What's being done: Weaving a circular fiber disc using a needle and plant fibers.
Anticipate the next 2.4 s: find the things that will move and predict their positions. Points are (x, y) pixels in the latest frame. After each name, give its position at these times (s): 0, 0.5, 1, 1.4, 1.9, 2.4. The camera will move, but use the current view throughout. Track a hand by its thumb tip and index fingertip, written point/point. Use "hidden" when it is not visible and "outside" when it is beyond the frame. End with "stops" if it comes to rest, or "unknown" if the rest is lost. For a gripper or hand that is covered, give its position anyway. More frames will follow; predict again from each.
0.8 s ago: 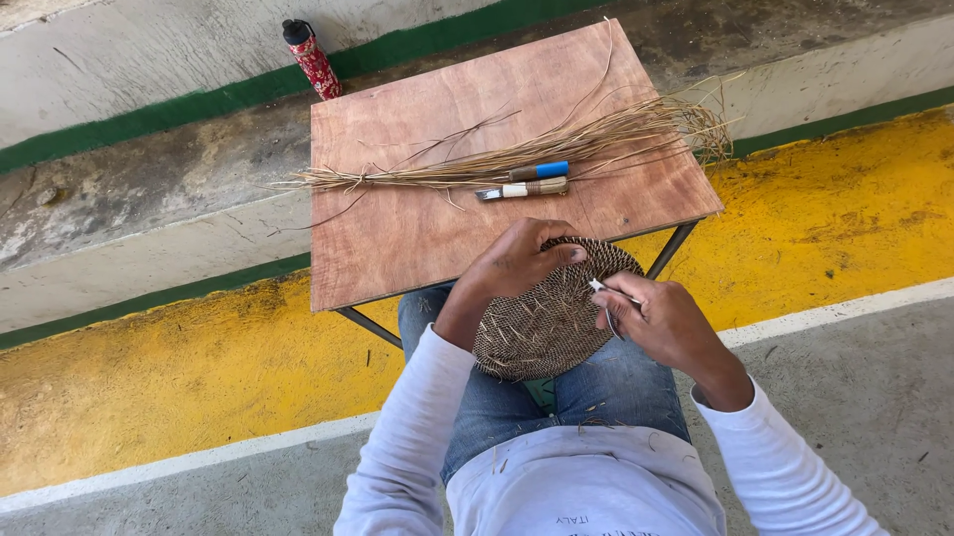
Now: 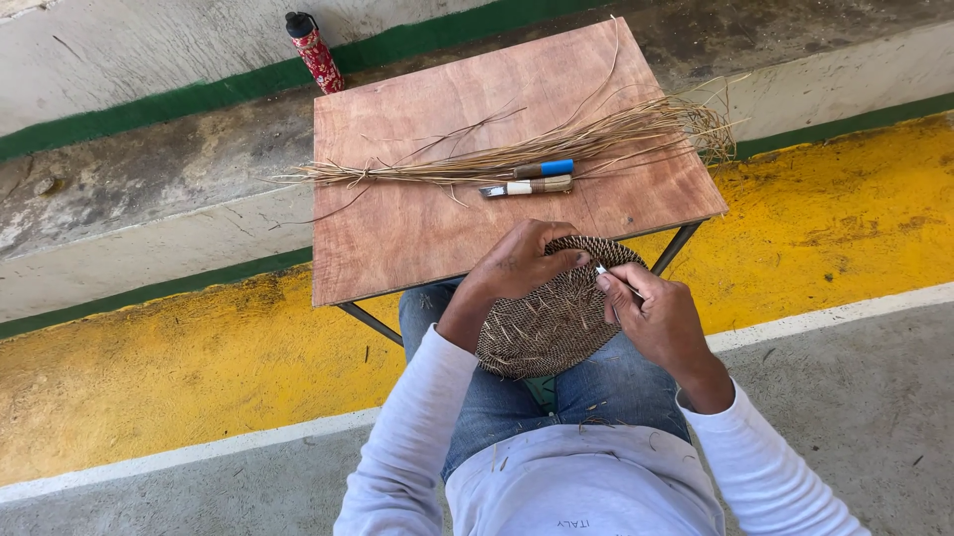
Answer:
left hand: (590, 259)/(583, 251) (592, 259)/(584, 253) (597, 266)/(581, 253) (593, 265)/(582, 251) (576, 250)/(577, 230) (575, 253)/(569, 236)

